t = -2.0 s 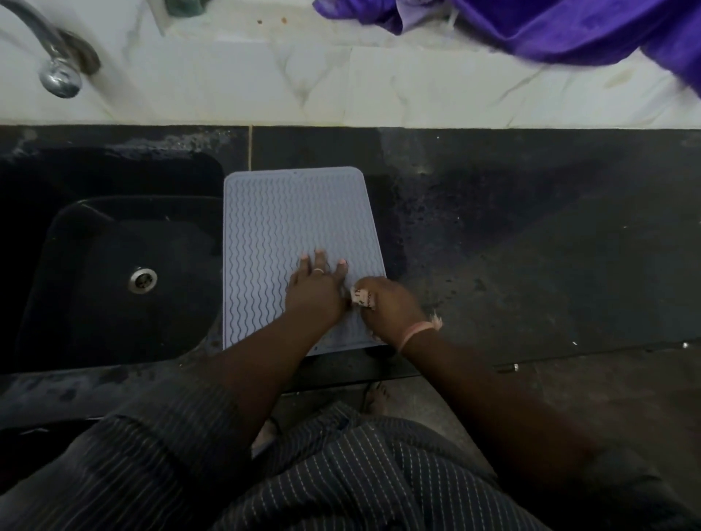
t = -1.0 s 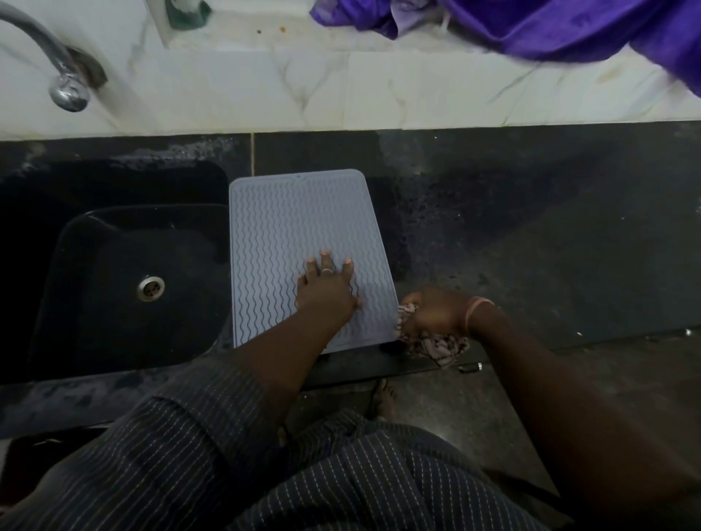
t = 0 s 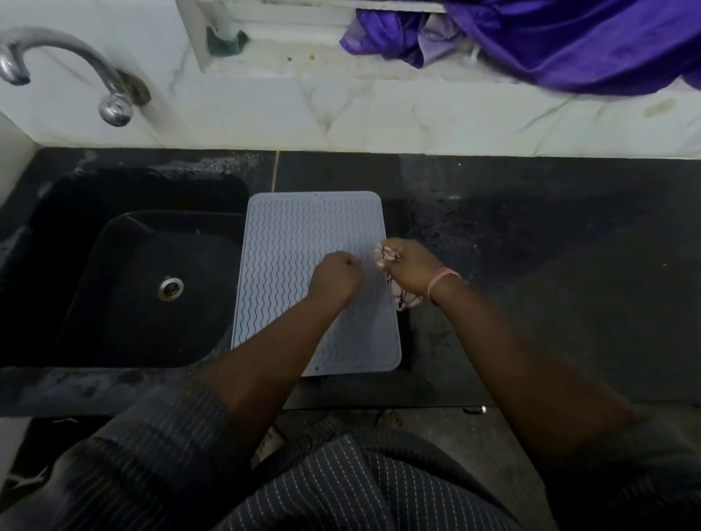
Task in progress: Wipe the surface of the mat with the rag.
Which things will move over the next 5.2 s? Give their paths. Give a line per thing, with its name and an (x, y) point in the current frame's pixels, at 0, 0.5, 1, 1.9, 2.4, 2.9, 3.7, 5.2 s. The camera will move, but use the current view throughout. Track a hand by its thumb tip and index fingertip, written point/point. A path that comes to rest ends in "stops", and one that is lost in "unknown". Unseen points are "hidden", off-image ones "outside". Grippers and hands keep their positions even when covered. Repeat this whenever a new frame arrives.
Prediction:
pink patterned rag: (395, 278) (371, 253) (368, 282) (372, 325) (365, 227) (360, 239) (348, 263) (346, 320)
left hand: (357, 268)/(361, 273) (363, 325)/(355, 268) (359, 328)/(356, 269) (352, 360)/(323, 275) (348, 355)/(321, 279) (350, 357)/(313, 292) (332, 367)/(309, 295) (312, 388)/(299, 309)
right hand: (384, 260)/(378, 263) (374, 261)/(374, 236) (375, 280)/(370, 276) (374, 337)/(368, 317) (368, 225)/(379, 221) (373, 247)/(361, 224) (360, 274)/(341, 257) (346, 317)/(334, 312)

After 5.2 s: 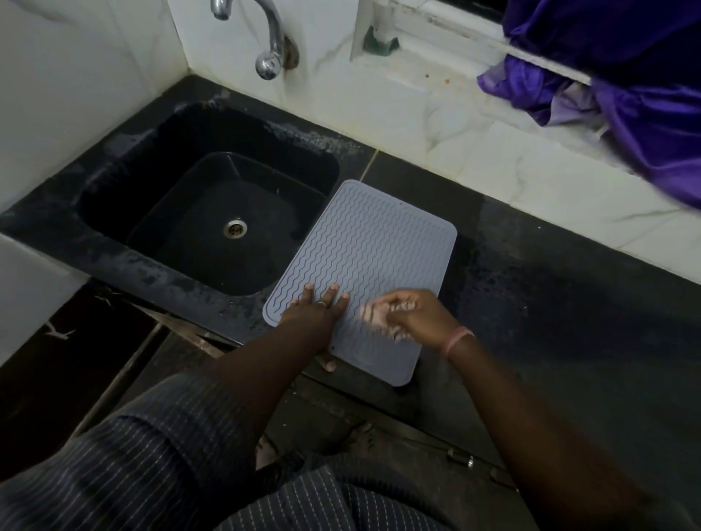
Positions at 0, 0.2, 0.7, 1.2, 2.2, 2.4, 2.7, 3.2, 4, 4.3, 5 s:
pink patterned rag: (384, 317) (382, 298) (358, 372) (356, 338) (389, 314) (371, 340) (387, 321) (402, 297) (395, 312) (397, 342) (379, 388)
left hand: (326, 364)/(343, 291) (319, 344)/(344, 291) (322, 332)/(343, 291) (321, 338)/(342, 292) (316, 337)/(344, 291) (313, 336)/(344, 292) (318, 340)/(345, 292) (334, 346)/(344, 292) (337, 349)/(346, 292) stops
right hand: (385, 315)/(377, 305) (377, 302)/(379, 292) (357, 365)/(348, 358) (350, 342)/(348, 332) (373, 336)/(389, 306) (368, 356)/(372, 358) (378, 327)/(380, 322) (400, 310)/(403, 301) (394, 323)/(399, 334) (392, 336)/(397, 345) (371, 374)/(379, 386)

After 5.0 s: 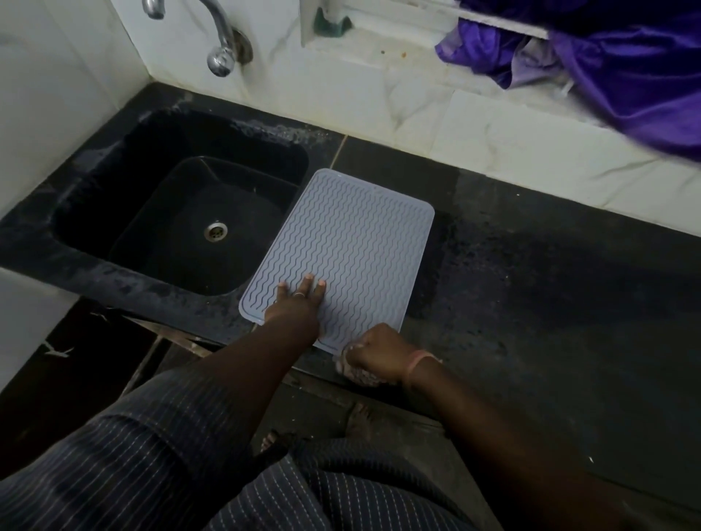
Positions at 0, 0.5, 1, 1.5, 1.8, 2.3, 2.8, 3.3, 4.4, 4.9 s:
pink patterned rag: (357, 370) (365, 315) (374, 352) (347, 378) (358, 275) (334, 374) (342, 345) (328, 323) (363, 279) (394, 202)
left hand: (320, 333)/(319, 280) (312, 331)/(320, 279) (311, 327)/(320, 278) (318, 329)/(321, 278) (296, 324)/(294, 281) (298, 324)/(293, 278) (302, 328)/(294, 279) (301, 333)/(295, 280) (335, 327)/(331, 260) (351, 300)/(335, 275)
right hand: (348, 357)/(358, 368) (360, 324)/(371, 334) (368, 339)/(376, 352) (343, 363)/(359, 378) (354, 286)/(358, 266) (329, 377)/(324, 370) (335, 358)/(342, 360) (320, 336)/(313, 311) (361, 283)/(351, 271) (401, 206)/(396, 199)

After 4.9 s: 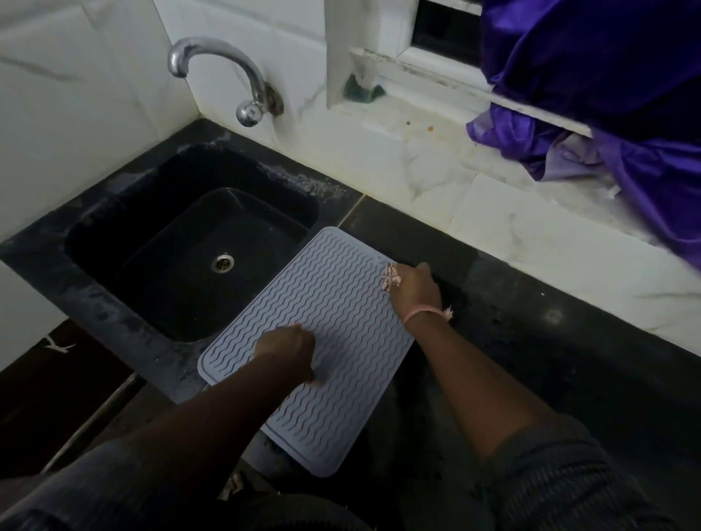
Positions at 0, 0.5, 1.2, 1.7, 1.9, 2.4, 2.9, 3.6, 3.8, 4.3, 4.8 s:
pink patterned rag: (391, 277) (358, 314) (272, 359) (341, 275) (269, 314) (307, 279) (211, 344) (262, 419) (223, 361) (211, 350) (264, 421)
left hand: (313, 382)/(307, 346) (319, 369)/(321, 302) (263, 376)/(249, 323) (245, 385)/(250, 323) (226, 368)/(230, 337) (224, 356)/(223, 355) (193, 354)/(203, 349) (199, 357)/(200, 357) (195, 359)/(201, 355) (190, 358)/(194, 361) (189, 353)/(197, 360)
right hand: (396, 284)/(395, 273) (362, 320)/(354, 299) (276, 368)/(267, 345) (347, 272)/(348, 269) (269, 316)/(264, 296) (313, 280)/(312, 262) (212, 357)/(206, 334) (277, 417)/(282, 419) (228, 371)/(233, 370) (213, 379)/(212, 364) (268, 435)/(262, 425)

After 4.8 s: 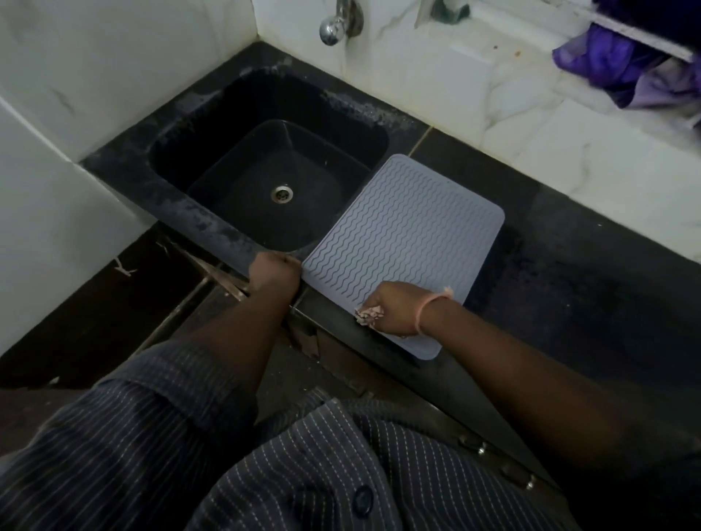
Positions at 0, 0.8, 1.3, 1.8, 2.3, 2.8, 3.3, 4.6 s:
pink patterned rag: (369, 315) (403, 342) (435, 338) (466, 319) (453, 319) (458, 338) (461, 315) (491, 269)
left hand: (289, 261)/(295, 268) (362, 310)/(359, 285) (384, 310)/(369, 281) (399, 327)/(407, 287) (417, 324)/(436, 283) (429, 318)/(435, 289) (432, 309)/(440, 271) (462, 267)/(474, 234)
right hand: (377, 325)/(366, 320) (401, 353)/(393, 341) (439, 340)/(433, 341) (464, 315)/(471, 324) (450, 303)/(459, 303) (446, 322)/(455, 328) (457, 292)/(463, 298) (479, 251)/(488, 254)

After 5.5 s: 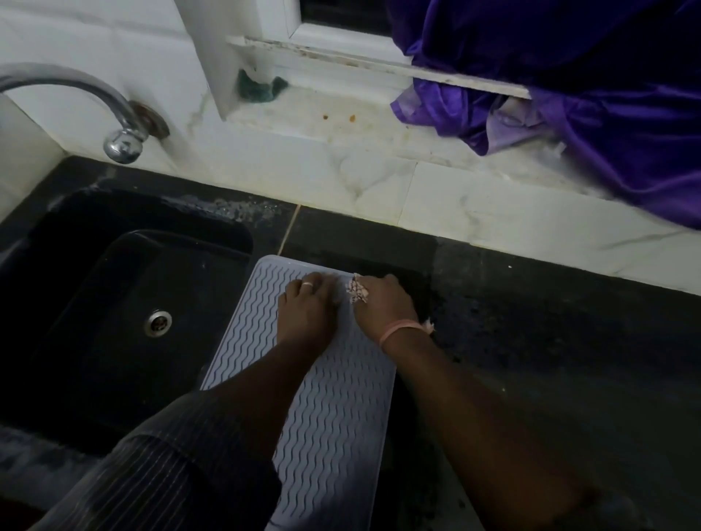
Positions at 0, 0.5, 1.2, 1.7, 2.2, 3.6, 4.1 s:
pink patterned rag: (357, 290) (334, 279) (440, 283) (359, 286) (439, 302) (305, 276) (292, 249)
left hand: (339, 304)/(332, 275) (334, 306)/(323, 275) (331, 299)/(321, 272) (332, 300)/(322, 273) (329, 306)/(325, 272) (275, 303)/(258, 269) (285, 302)/(259, 265)
right hand: (357, 297)/(355, 289) (335, 282)/(339, 279) (387, 277)/(390, 269) (365, 292)/(369, 286) (382, 296)/(391, 289) (317, 285)/(320, 270) (299, 262)/(298, 246)

